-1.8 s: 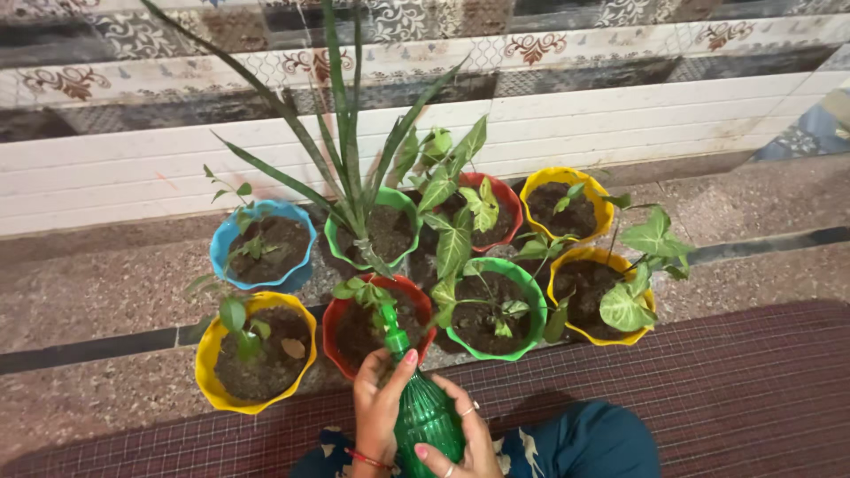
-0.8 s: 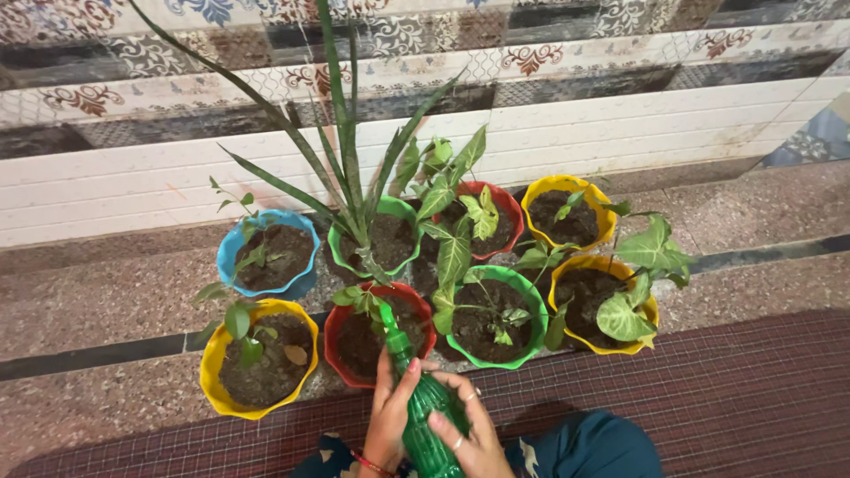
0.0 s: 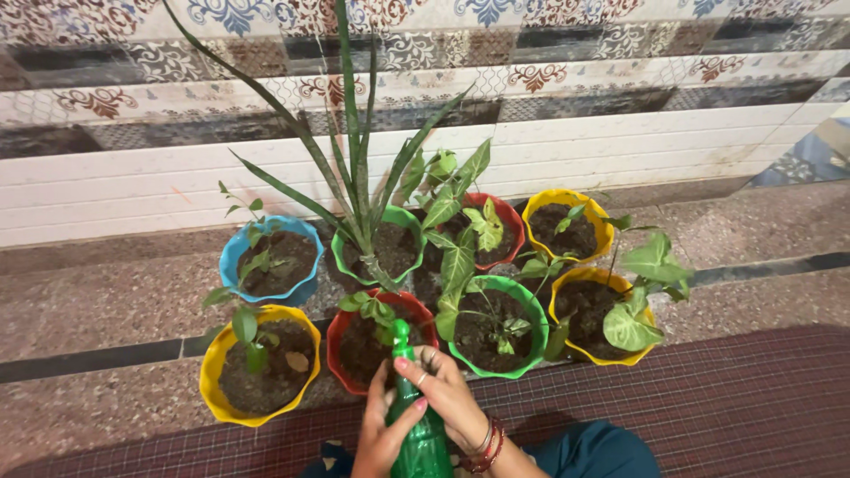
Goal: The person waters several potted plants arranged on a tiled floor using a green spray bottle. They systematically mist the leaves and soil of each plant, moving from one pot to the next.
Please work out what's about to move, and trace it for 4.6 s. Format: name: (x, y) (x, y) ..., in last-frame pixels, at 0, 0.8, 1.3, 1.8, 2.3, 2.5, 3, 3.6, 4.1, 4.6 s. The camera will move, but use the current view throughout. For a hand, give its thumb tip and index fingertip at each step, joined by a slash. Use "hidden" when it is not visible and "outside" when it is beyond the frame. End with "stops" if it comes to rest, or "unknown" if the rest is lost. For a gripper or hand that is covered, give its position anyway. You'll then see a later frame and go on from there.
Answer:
green spray bottle: (414, 416) (512, 387) (522, 390) (511, 398) (501, 393) (506, 394) (502, 398) (512, 388) (522, 393) (581, 358)
left hand: (421, 404)/(392, 361) (525, 432)/(497, 379) (526, 423)/(499, 383) (519, 444)/(496, 398) (510, 437)/(487, 387) (513, 438)/(489, 389) (513, 444)/(490, 392) (525, 431)/(502, 375) (527, 430)/(505, 382) (590, 423)/(547, 348)
right hand: (401, 363)/(397, 363) (529, 335)/(525, 344) (550, 339)/(544, 348) (528, 343)/(527, 356) (519, 339)/(518, 354) (526, 341)/(521, 353) (516, 342)/(513, 354) (531, 336)/(531, 352) (549, 347)/(540, 353) (628, 302)/(611, 298)

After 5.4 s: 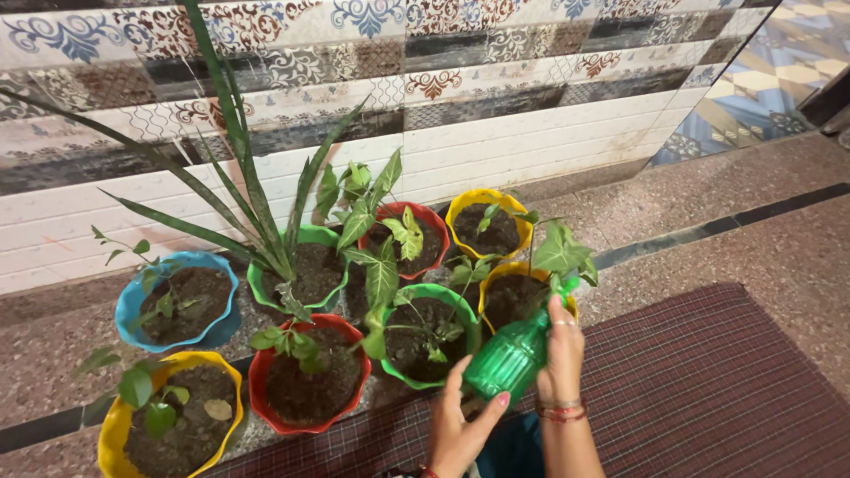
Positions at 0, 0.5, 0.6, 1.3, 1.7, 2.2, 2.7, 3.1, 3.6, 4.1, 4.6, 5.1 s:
green spray bottle: (515, 351) (498, 338) (503, 345) (506, 362) (543, 346) (534, 338) (495, 366) (524, 370) (501, 365) (511, 360) (535, 377) (531, 350)
left hand: (506, 398)/(471, 355) (493, 389)/(456, 353) (496, 394)/(459, 356) (501, 411)/(461, 369) (539, 423)/(483, 344) (528, 418)/(479, 352) (500, 426)/(459, 372) (525, 425)/(478, 368) (505, 417)/(460, 367) (516, 410)/(465, 363) (531, 426)/(482, 372) (533, 406)/(481, 354)
right hand: (555, 298)/(544, 303) (540, 283)/(526, 289) (544, 291)/(532, 297) (549, 316)/(537, 318) (592, 301)/(570, 304) (579, 287)/(560, 291) (528, 309)/(516, 311) (564, 321)/(551, 324) (536, 309)/(523, 311) (551, 307)/(537, 307) (580, 334)/(560, 336) (567, 302)/(550, 298)

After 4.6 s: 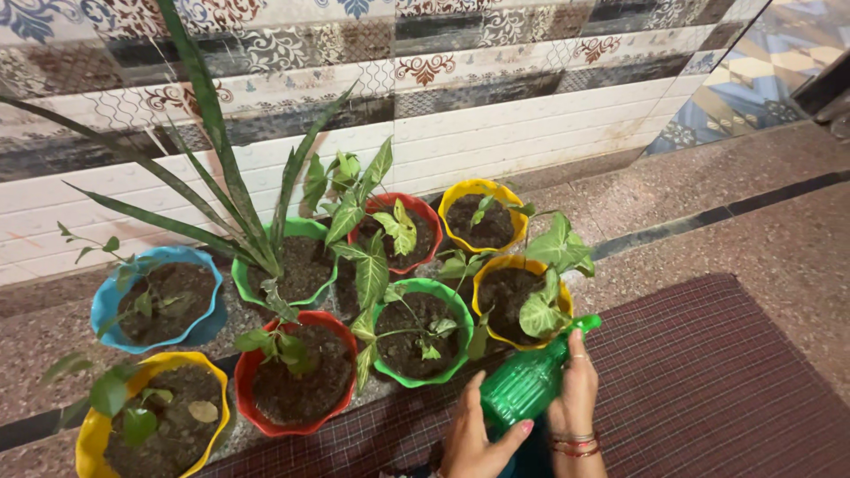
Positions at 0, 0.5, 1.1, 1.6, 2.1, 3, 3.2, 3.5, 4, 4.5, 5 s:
green spray bottle: (531, 376) (528, 349) (497, 279) (520, 219) (515, 219) (500, 224) (494, 235) (481, 230) (504, 228) (495, 221) (496, 224)
left hand: (527, 426)/(477, 371) (530, 407)/(477, 354) (521, 337)/(468, 301) (554, 302)/(482, 250) (543, 289)/(479, 247) (524, 290)/(460, 254) (522, 289)/(446, 255) (510, 277)/(431, 247) (522, 285)/(459, 244) (508, 286)/(452, 248) (514, 287)/(456, 249)
right hand: (577, 332)/(556, 333) (564, 299)/(547, 295) (492, 232)/(487, 227) (523, 174)/(519, 186) (513, 176)/(509, 188) (517, 182)/(513, 190) (511, 191)/(509, 196) (488, 183)/(482, 192) (513, 184)/(511, 189) (502, 176)/(498, 186) (506, 178)/(501, 186)

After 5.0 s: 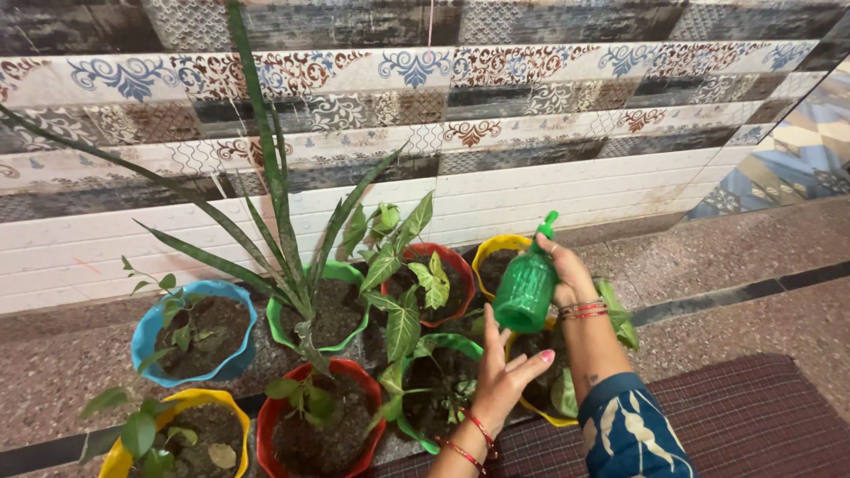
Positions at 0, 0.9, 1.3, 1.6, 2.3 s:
green spray bottle: (527, 281) (504, 276) (455, 283) (456, 283) (427, 313)
left hand: (548, 356)/(487, 307) (526, 345)/(463, 302) (486, 345)/(429, 317) (481, 344)/(421, 319) (479, 361)/(400, 344)
right hand: (539, 236)/(533, 243) (508, 226)/(497, 238) (442, 232)/(434, 245) (451, 235)/(439, 246) (410, 260)/(407, 251)

